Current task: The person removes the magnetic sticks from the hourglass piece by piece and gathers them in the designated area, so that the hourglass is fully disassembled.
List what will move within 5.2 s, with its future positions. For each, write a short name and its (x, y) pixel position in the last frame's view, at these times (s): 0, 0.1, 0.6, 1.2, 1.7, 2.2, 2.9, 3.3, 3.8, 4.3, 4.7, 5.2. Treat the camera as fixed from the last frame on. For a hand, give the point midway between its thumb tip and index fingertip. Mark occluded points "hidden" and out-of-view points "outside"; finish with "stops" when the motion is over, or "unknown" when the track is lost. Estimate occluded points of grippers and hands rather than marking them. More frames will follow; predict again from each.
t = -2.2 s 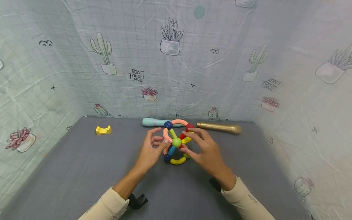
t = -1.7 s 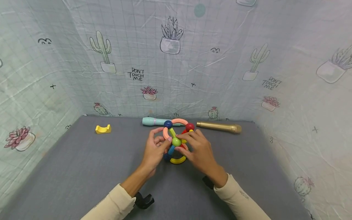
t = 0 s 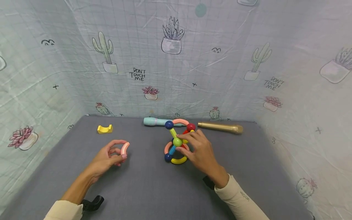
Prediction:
pink curved magnetic stick: (124, 149) (117, 151) (91, 164) (85, 170) (83, 171) stops
green magnetic ball: (177, 142) (177, 142) (177, 142) (177, 142) (177, 142) (177, 142) (178, 142) (177, 141) (174, 137) (146, 129) (129, 127) (125, 133)
left hand: (125, 150) (118, 152) (92, 165) (86, 169) (99, 155) (163, 145) (179, 143) (179, 142) (176, 137) (148, 129) (130, 127) (125, 132)

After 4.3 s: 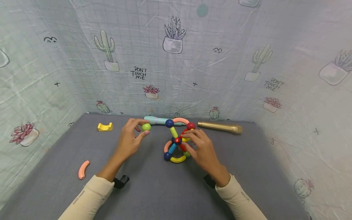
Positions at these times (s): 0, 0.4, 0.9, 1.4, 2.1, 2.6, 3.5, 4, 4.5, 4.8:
green magnetic ball: (146, 127) (130, 126) (126, 132) stops
red straight magnetic stick: (178, 141) (178, 141) (178, 141) (178, 141) (178, 141) (178, 141) (187, 143) (215, 148) (231, 156) (234, 160)
left hand: (148, 128) (130, 125) (126, 131) (137, 122) (174, 125) stops
right hand: (181, 142) (181, 142) (181, 142) (181, 142) (180, 143) (173, 143) (186, 143) (215, 143) (231, 151) (233, 155)

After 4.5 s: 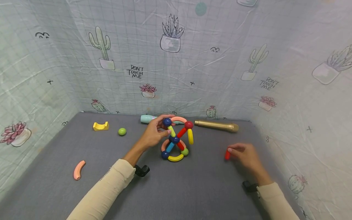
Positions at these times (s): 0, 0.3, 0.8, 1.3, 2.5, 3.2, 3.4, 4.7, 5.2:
yellow curved magnetic stick: (191, 136) (191, 136) (191, 136) (191, 136) (190, 137) (182, 143) (168, 146) (96, 168) (96, 168)
left hand: (171, 124) (171, 124) (172, 124) (172, 124) (189, 135) (183, 141) (169, 144) (103, 157) (153, 129)
right hand: (227, 150) (229, 154) (222, 142) (189, 123) (183, 120) (182, 121) (182, 121) (179, 120) (171, 121)

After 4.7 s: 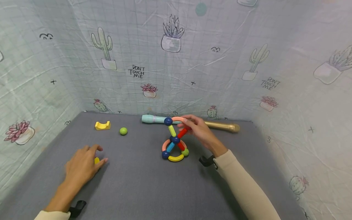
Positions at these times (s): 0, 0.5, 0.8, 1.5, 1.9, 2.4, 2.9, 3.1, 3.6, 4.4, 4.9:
dark blue magnetic ball: (168, 121) (168, 121) (164, 123) (163, 124) (150, 122) (114, 131) (112, 133) stops
left hand: (104, 156) (154, 128) (164, 123) (164, 124) (150, 122) (113, 131) (111, 133) (112, 133) (127, 125) (178, 123) (172, 118)
right hand: (180, 120) (172, 120) (171, 121) (169, 119) (169, 119) (171, 117) (175, 118) (176, 118) (181, 120) (183, 124) (183, 124)

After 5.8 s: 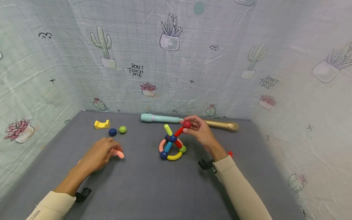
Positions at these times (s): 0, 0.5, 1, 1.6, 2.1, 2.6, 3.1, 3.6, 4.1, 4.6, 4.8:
pink curved magnetic stick: (118, 153) (111, 163) stops
red magnetic ball: (186, 125) (187, 124) (184, 123) (183, 122) (179, 119) (138, 116) (107, 126) (104, 132) stops
left hand: (118, 153) (109, 163) (142, 140) (180, 122) (178, 120) (137, 117) (106, 126) (103, 133) (116, 127) (158, 133) (167, 135)
right hand: (183, 125) (182, 126) (180, 123) (177, 126) (177, 127) (175, 128) (175, 129) (173, 131) stops

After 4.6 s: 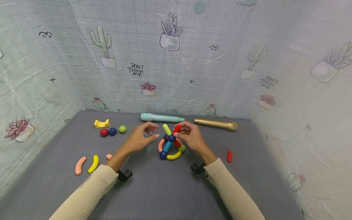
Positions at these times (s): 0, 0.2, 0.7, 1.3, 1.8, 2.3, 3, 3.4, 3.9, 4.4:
red straight magnetic stick: (177, 129) (177, 129) (180, 128) (204, 133) (218, 145) (218, 147) (218, 149) stops
lime straight magnetic stick: (167, 130) (167, 130) (167, 130) (167, 130) (167, 130) (167, 130) (168, 128) (174, 127) (201, 136) (215, 147)
left hand: (157, 132) (167, 135) (172, 136) (172, 136) (168, 135) (170, 135) (170, 135) (171, 135) (172, 138) (172, 138)
right hand: (173, 131) (173, 131) (176, 129) (202, 134) (217, 147) (206, 140) (165, 127) (173, 124) (199, 133) (212, 143)

